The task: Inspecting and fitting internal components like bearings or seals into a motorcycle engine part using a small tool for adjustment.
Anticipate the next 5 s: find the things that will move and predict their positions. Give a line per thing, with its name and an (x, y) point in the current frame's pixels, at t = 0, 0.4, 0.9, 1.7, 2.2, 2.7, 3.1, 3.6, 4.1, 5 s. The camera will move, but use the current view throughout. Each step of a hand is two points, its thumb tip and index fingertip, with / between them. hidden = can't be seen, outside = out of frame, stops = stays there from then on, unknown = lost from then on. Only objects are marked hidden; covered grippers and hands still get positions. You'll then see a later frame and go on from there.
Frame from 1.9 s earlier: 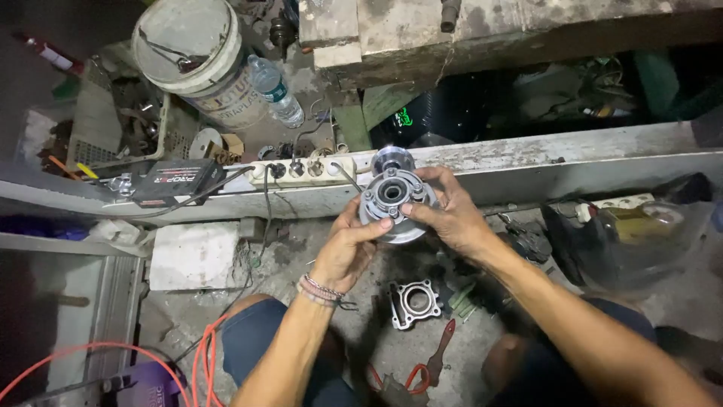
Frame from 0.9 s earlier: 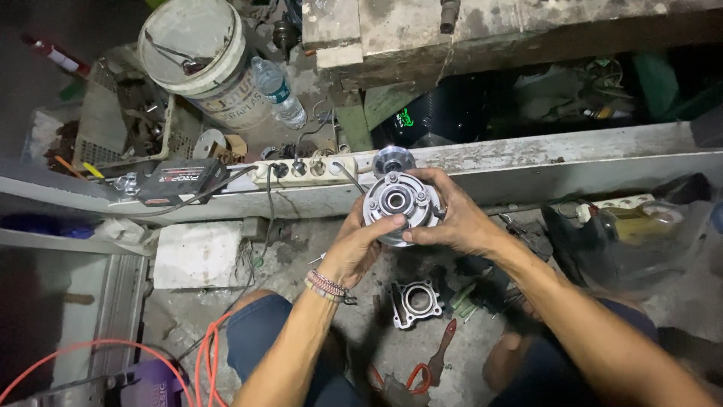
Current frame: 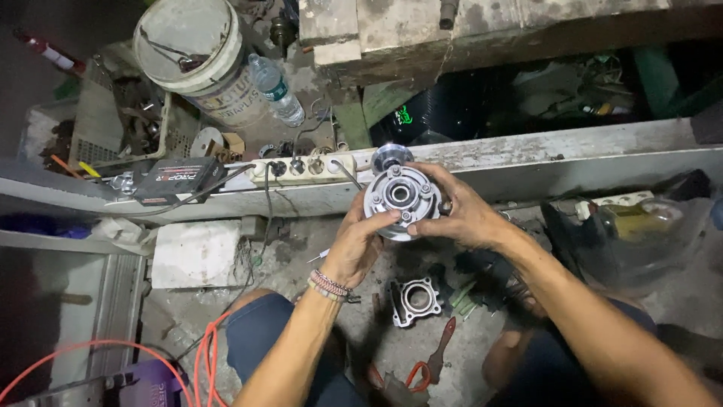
round silver metal hub with bearing and bolts: (401, 202) (400, 202) (400, 205) (400, 199) (400, 202) (375, 191) (369, 192) (377, 194) (391, 202) (392, 204)
small steel wrench: hidden hidden hidden hidden hidden (465, 194) (448, 207) (438, 208) (440, 211) (438, 217)
left hand: (406, 210)/(391, 181) (404, 218)/(384, 179) (404, 218)/(384, 178) (406, 215)/(387, 179) (406, 222)/(380, 175) (383, 205)/(351, 176) (376, 207)/(343, 181) (391, 213)/(349, 174) (403, 219)/(369, 178) (405, 220)/(372, 181)
right hand: (406, 232)/(405, 164) (409, 232)/(404, 163) (411, 236)/(405, 167) (411, 229)/(405, 161) (408, 235)/(405, 160) (466, 206)/(459, 178) (438, 217)/(436, 206) (418, 215)/(415, 192) (426, 222)/(422, 202) (421, 226)/(412, 214)

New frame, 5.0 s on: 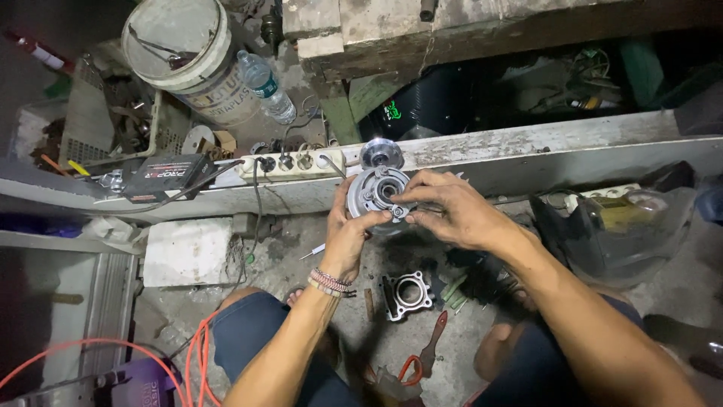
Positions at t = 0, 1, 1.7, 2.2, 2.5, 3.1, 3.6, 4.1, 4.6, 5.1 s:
round silver metal hub with bearing and bolts: (380, 197) (361, 185) (365, 188) (365, 187) (363, 185) (369, 189) (374, 196) (375, 196) (365, 186) (363, 186)
small steel wrench: (424, 208) (416, 199) (417, 205) (413, 229) (403, 235) (421, 197) (419, 206) (420, 206) (412, 231) (414, 197)
left hand: (391, 212)/(360, 174) (376, 199)/(327, 169) (383, 202)/(336, 169) (382, 203)/(333, 178) (381, 201)/(328, 179) (371, 203)/(336, 170) (368, 210)/(345, 177) (371, 210)/(345, 178) (376, 198)/(327, 172) (371, 201)/(330, 173)
right hand: (407, 217)/(398, 205) (398, 210)/(402, 186) (398, 212)/(389, 193) (400, 210)/(402, 182) (393, 209)/(400, 192) (404, 197)/(392, 181) (402, 213)/(389, 196) (401, 212)/(389, 197) (398, 209)/(399, 189) (399, 204)/(393, 182)

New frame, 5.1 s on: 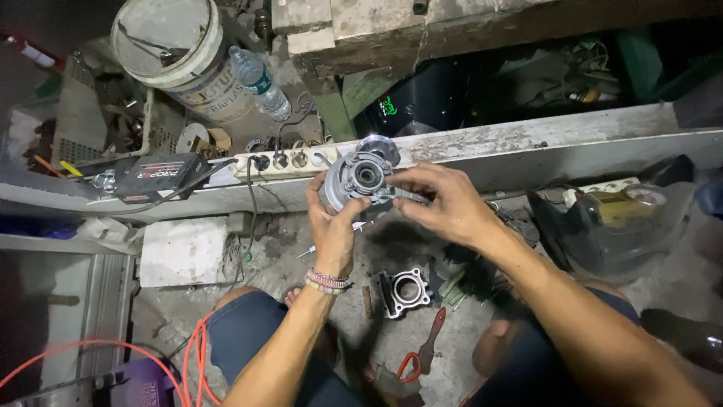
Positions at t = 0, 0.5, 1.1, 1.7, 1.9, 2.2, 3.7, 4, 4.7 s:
small steel wrench: (410, 196) (410, 202) (399, 234) (415, 196) (411, 198) (413, 203) (412, 196) (413, 197) (401, 227)
right hand: (395, 203)/(389, 180) (394, 207)/(387, 186) (385, 201)/(393, 188) (389, 200)/(390, 175) (391, 203)/(390, 181) (391, 204)/(395, 183) (399, 205)/(396, 186) (397, 202)/(393, 187) (391, 224)/(392, 184)

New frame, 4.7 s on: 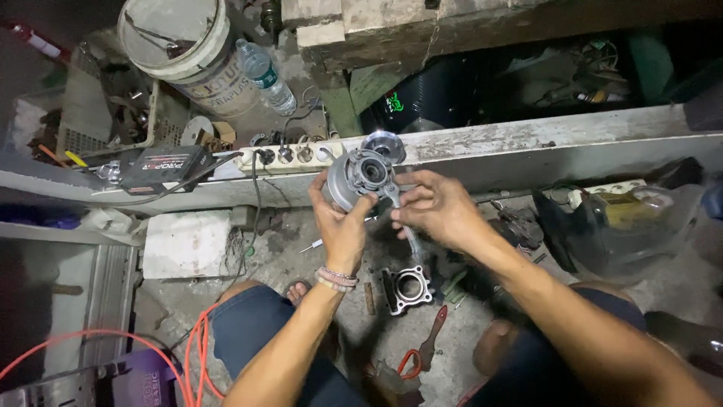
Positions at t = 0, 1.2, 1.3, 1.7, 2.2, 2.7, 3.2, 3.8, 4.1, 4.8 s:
small steel wrench: (406, 224) (416, 193) (417, 193) (417, 196) (390, 231) (424, 187) (418, 193) (414, 200) (387, 220) (420, 188)
left hand: (375, 198)/(329, 173) (365, 199)/(341, 171) (366, 200)/(342, 171) (368, 202)/(340, 171) (374, 193)/(329, 166) (363, 191)/(330, 169) (363, 199)/(343, 171) (367, 196)/(334, 170) (365, 188)/(318, 170) (359, 194)/(334, 167)
right hand: (396, 220)/(397, 180) (402, 195)/(398, 184) (402, 196)/(396, 185) (403, 198)/(397, 188) (382, 207)/(397, 184) (408, 195)/(404, 175) (406, 198)/(403, 186) (407, 202)/(403, 184) (378, 218)/(387, 190) (409, 192)/(404, 176)

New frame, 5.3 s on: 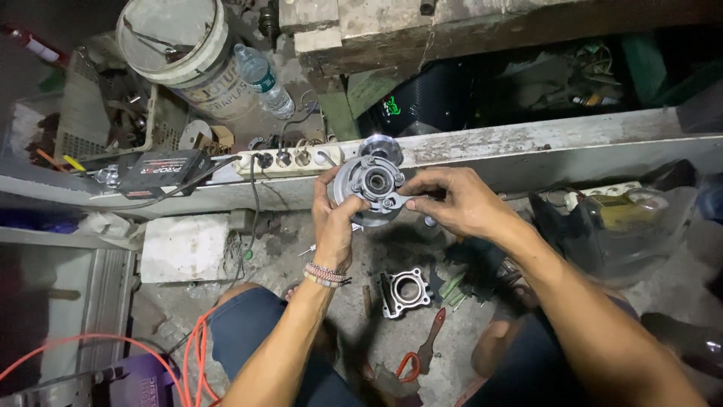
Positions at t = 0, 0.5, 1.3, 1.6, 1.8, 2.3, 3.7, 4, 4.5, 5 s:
round silver metal hub with bearing and bolts: (369, 189) (358, 179) (359, 183) (368, 185) stops
small steel wrench: (416, 200) (395, 226) (414, 194) (419, 196) (416, 195) (419, 195) (424, 207) stops
left hand: (362, 204)/(340, 165) (365, 196)/(326, 166) (358, 196)/(327, 173) (365, 199)/(336, 172) (361, 200)/(335, 171) (364, 201)/(336, 169) (368, 207)/(342, 165) stops
right hand: (405, 204)/(402, 192) (385, 215)/(388, 195) (414, 208)/(407, 182) (413, 201)/(410, 191) (413, 204)/(409, 192) (418, 204)/(413, 192) (414, 209)/(408, 201) (416, 209)/(410, 202) stops

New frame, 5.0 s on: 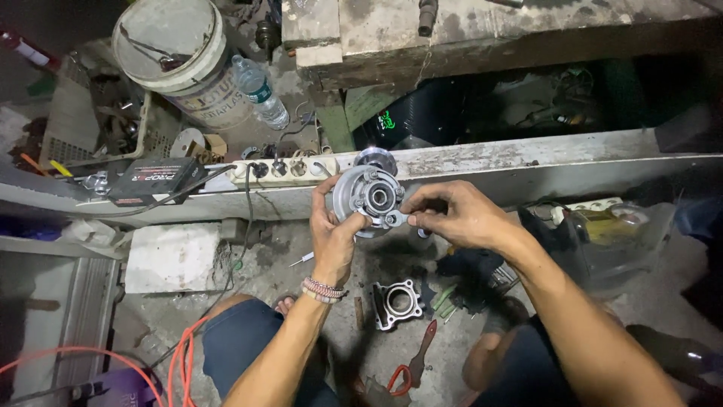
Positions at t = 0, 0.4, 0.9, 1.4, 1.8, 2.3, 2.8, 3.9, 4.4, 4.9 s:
round silver metal hub with bearing and bolts: (367, 200) (365, 198) (349, 186) (361, 188) (369, 190) (372, 193) (373, 192) (367, 176) (352, 184) (375, 194)
small steel wrench: (418, 218) (415, 220) (378, 261) (420, 190) (424, 194) (426, 203) (427, 203) (411, 194) (410, 195) (417, 202)
left hand: (364, 220)/(336, 176) (365, 218)/(333, 175) (359, 204)/(313, 172) (362, 204)/(325, 169) (366, 206)/(335, 164) (368, 202)/(343, 165) (382, 209)/(368, 184) (368, 200)/(348, 184) (361, 198)/(339, 192) (381, 216)/(361, 197)
right hand: (410, 215)/(402, 209) (405, 224)/(403, 218) (373, 233)/(377, 235) (410, 189)/(412, 195) (392, 186)/(402, 197) (392, 196)/(403, 209) (390, 192)/(401, 209) (378, 185)/(389, 198) (395, 198)/(394, 178) (403, 207)/(396, 193)

